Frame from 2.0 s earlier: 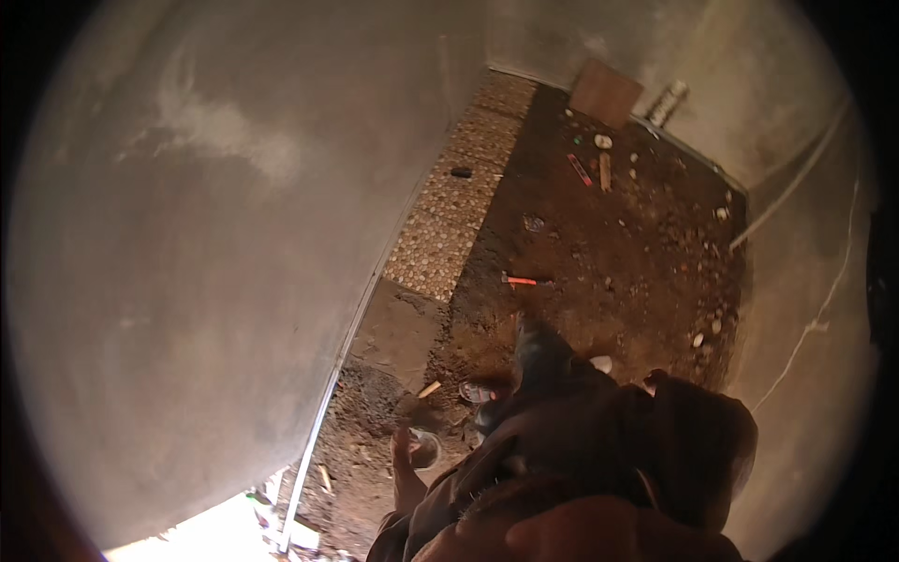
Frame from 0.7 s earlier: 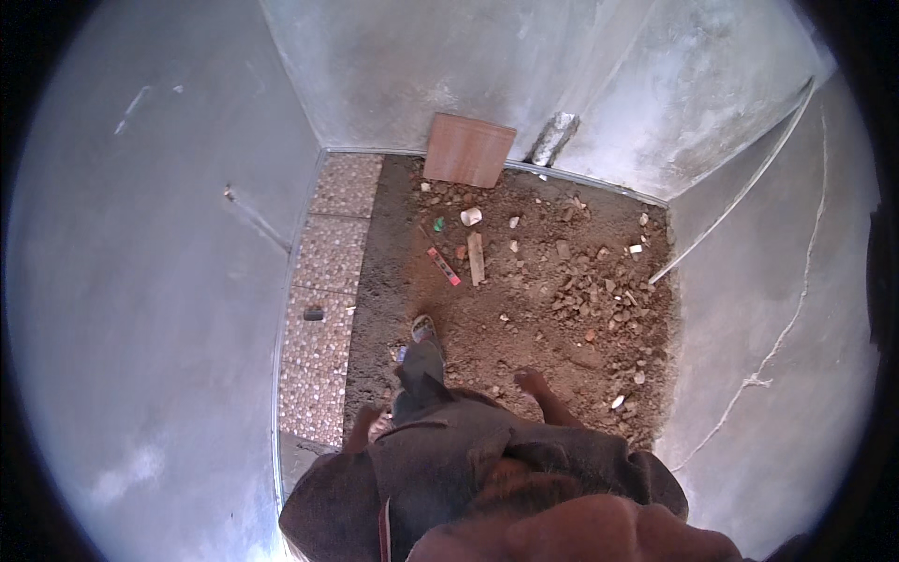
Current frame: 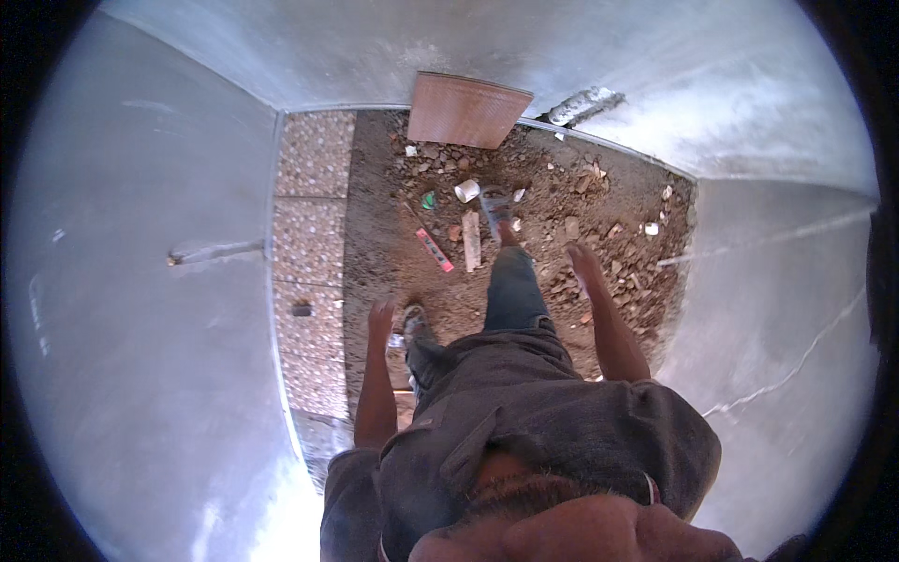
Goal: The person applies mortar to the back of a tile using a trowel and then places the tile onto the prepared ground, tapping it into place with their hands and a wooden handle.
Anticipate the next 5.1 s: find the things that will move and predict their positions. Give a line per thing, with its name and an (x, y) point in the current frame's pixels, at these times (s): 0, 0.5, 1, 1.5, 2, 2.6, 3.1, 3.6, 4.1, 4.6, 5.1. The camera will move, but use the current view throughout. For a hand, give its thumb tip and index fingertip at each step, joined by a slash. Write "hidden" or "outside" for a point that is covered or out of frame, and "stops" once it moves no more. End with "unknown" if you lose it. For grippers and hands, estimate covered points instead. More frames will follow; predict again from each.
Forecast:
pebble-patterned tile with brown back: (465, 112) (463, 111) (459, 115) (450, 128) (496, 203) (427, 400) (394, 463) (369, 520) (339, 527) (338, 491) (340, 427)
left hand: (389, 305)/(389, 303) (474, 302)/(474, 304) (496, 287)/(495, 288) (501, 318)/(502, 318) (456, 368)/(462, 359) (435, 458)/(429, 449) (410, 513)/(404, 500) (378, 548)/(375, 537) (370, 551)/(378, 543) (355, 507)/(362, 501) (348, 461)/(352, 455)
right hand: (567, 250)/(572, 242) (540, 104)/(542, 108) (533, 105)/(538, 108) (474, 127)/(477, 121) (530, 181)/(537, 168) (427, 420)/(423, 425) (356, 460)/(356, 462) (335, 513)/(343, 508) (343, 544)/(332, 532) (342, 504)/(333, 488) (337, 414)/(338, 405)

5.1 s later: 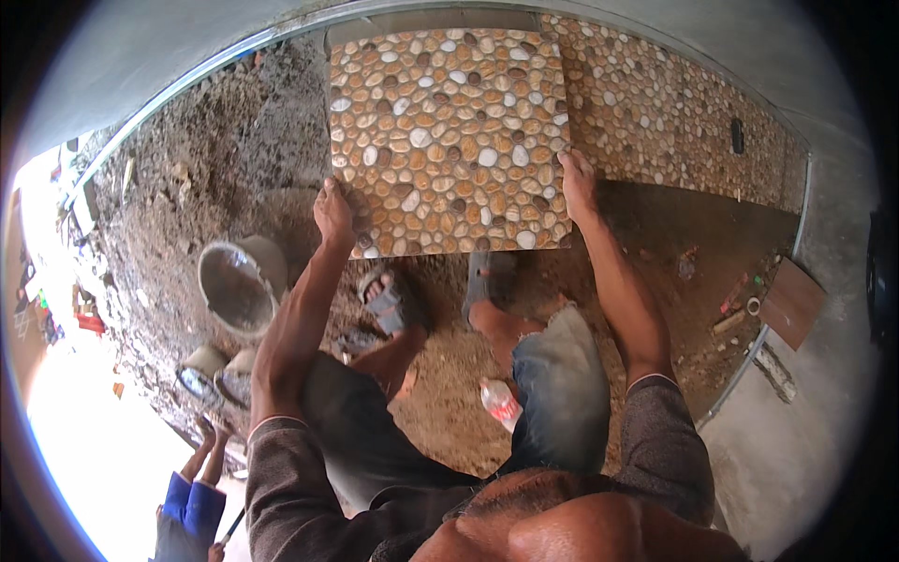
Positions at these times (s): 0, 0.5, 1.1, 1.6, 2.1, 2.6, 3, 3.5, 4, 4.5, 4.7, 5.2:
left hand: (331, 182)/(350, 189) (345, 171)/(351, 173) (347, 165)/(356, 166) (349, 162)/(356, 163) (356, 161)/(352, 160) (356, 171)/(350, 163) (371, 217)/(367, 188) (363, 217)/(373, 198) (367, 212)/(371, 188) (371, 211)/(374, 189) stops
right hand: (565, 154)/(565, 149) (540, 152)/(538, 150) (538, 145)/(546, 145) (543, 139)/(544, 138) (550, 140)/(549, 137) (560, 167)/(561, 156) (540, 219)/(548, 209) (541, 214)/(548, 201) (545, 209)/(550, 198) (508, 138)/(528, 103) (472, 110)/(500, 65) (446, 124)/(459, 83)

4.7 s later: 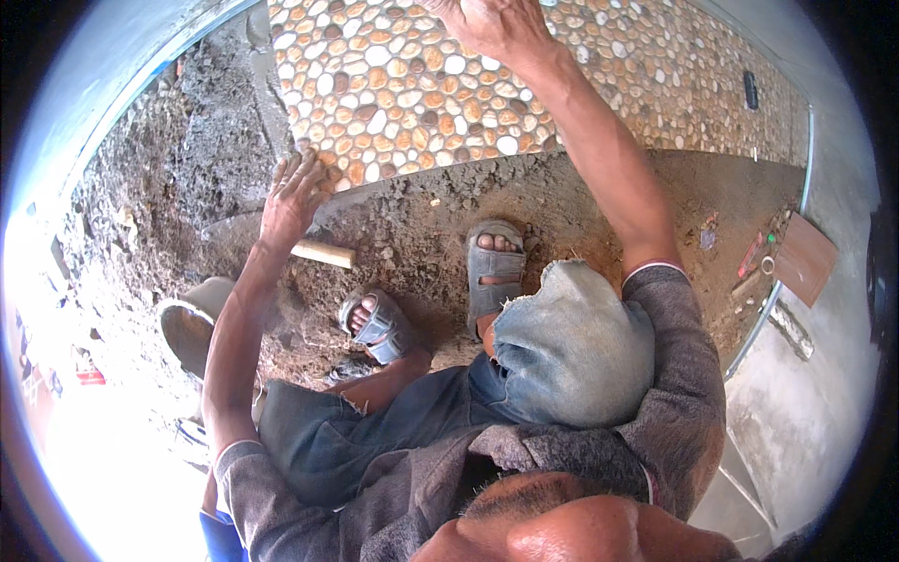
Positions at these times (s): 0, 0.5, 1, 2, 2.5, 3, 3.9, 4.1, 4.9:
pebble-patterned tile with brown back: (407, 76) (386, 70) (382, 74) (398, 63) (415, 63) (410, 59) (399, 79) (399, 71) (405, 74)
trowel with wooden handle: (253, 237) (253, 237) (253, 237) (253, 237) (254, 238) (299, 250) (387, 233) (411, 222) (514, 235)
left hand: (322, 192)/(320, 165) (316, 194)/(325, 167) (318, 192)/(329, 160) (311, 193)/(324, 167) (317, 183)/(324, 162) (295, 160)/(295, 144) (304, 164)/(304, 152) (303, 168)/(302, 155) (369, 201)/(372, 190)
right hand: (431, 5)/outside (397, 39)/outside (335, 81)/(331, 14) (378, 122)/(378, 81) (358, 283)/(342, 249) (377, 257)/(366, 225) (458, 252)/(449, 214) (472, 249)/(468, 214) (545, 286)/(522, 268)

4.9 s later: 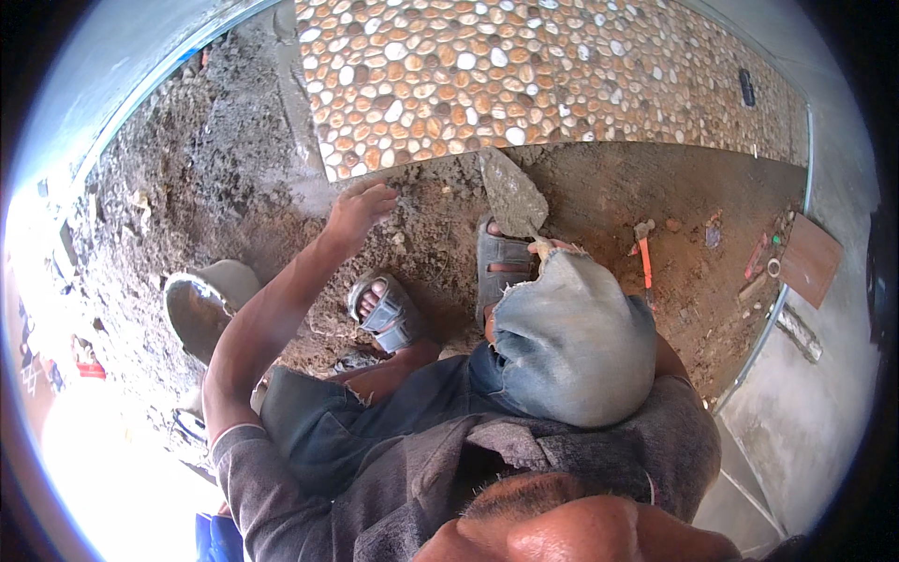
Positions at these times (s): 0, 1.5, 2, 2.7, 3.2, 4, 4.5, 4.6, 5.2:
pebble-patterned tile with brown back: (419, 73) (422, 59) (421, 63) (428, 59) (423, 55) (423, 82) (406, 43) (403, 18) outside
trowel with wooden handle: (518, 205) (508, 194) (504, 192) (562, 218) stops
left hand: (382, 189)/(385, 182) (412, 166)/(413, 169) (414, 166)/(417, 168) (415, 151)/(435, 154) (416, 145)/(437, 150) (299, 178)/(309, 168) (197, 141)/(217, 123) (222, 120)/(220, 102) (163, 85)/(174, 75)
right hand: (550, 265)/(528, 251) (532, 243)/(519, 244) (548, 278)/(534, 267) (565, 281)/(572, 253) (550, 86)/(564, 59) (558, 104)/(565, 75) (599, 31)/(605, 18) (590, 20)/(601, 6) outside

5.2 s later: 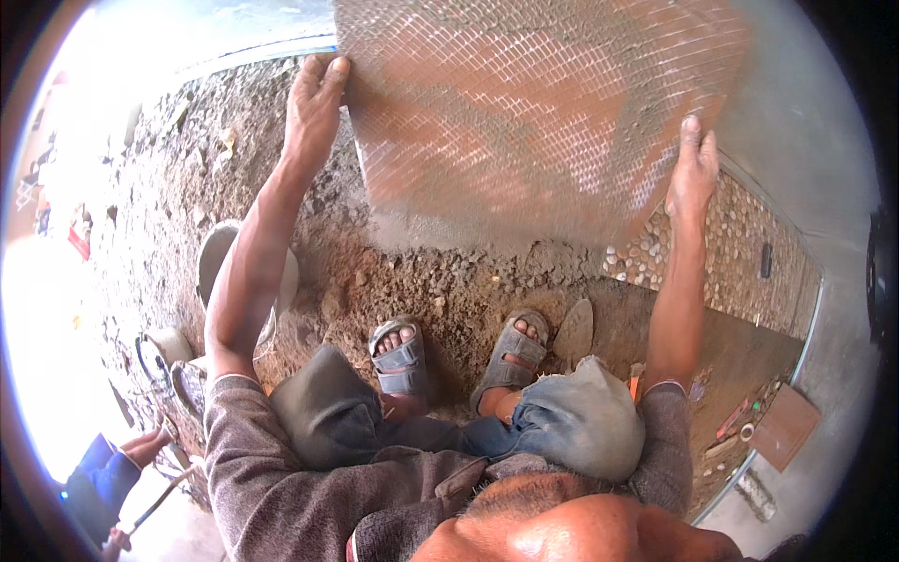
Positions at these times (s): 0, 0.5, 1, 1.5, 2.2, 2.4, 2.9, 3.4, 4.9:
pebble-patterned tile with brown back: (531, 105) (450, 189) (436, 199) (424, 201) stops
trowel with wooden handle: (575, 337) (575, 337) (575, 337) (575, 337) (533, 254) (510, 213) (179, 280) (234, 261) (384, 195)
grey mortar bucket: (232, 270) (232, 270) (232, 270) (232, 270) (232, 270) (237, 287) (236, 286) (236, 283) (228, 291)
left hand: (346, 65)/(351, 63) (343, 164)/(341, 168) (339, 169)/(335, 177) (243, 195)/(243, 182) (192, 320)/(196, 320) (203, 316)/(213, 308) (213, 304)/(216, 293) (211, 297)/(209, 289) (207, 304)/(208, 292)
right hand: (685, 124)/(690, 124) (548, 193)/(553, 185) (536, 193)/(539, 187) (583, 371)/(596, 368) (554, 299)/(561, 284) (524, 257)/(529, 227) (231, 216)/(227, 209) (293, 233)/(286, 220) (464, 204)/(457, 176)

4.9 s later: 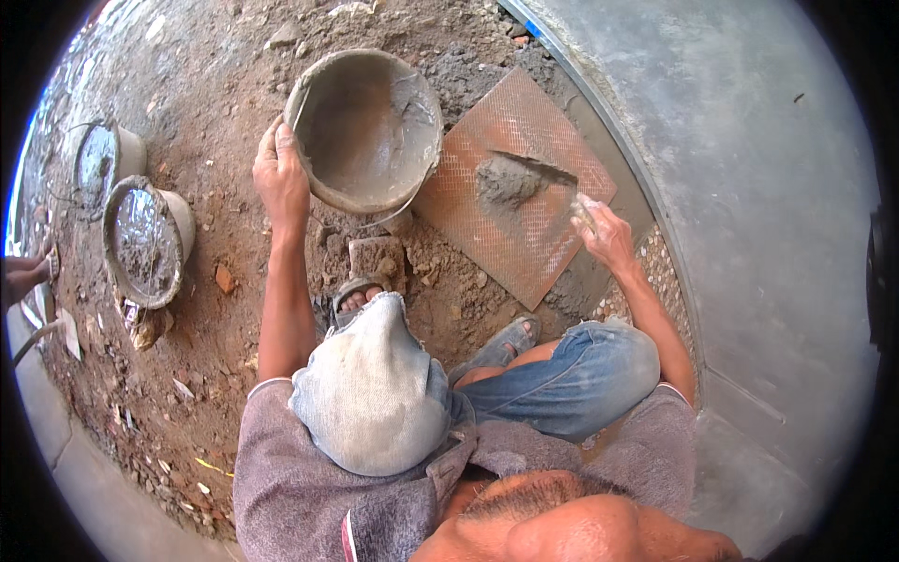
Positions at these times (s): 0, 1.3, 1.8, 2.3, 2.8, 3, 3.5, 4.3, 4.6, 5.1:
trowel with wooden handle: (548, 173) (533, 199) (533, 176) (540, 148) (571, 192) (556, 159) (577, 178) (591, 214) (570, 197) (525, 129)
grey mortar bucket: (362, 132) (366, 129) (375, 128) stops
right hand: (579, 219)/(584, 197) (565, 233)/(572, 229) (559, 202)/(562, 214) (555, 170)/(553, 181) (588, 212)/(580, 229) (572, 169)/(562, 187) (587, 199)/(588, 212) (590, 231)/(581, 245) (582, 227)/(567, 243) (543, 150)/(539, 166)

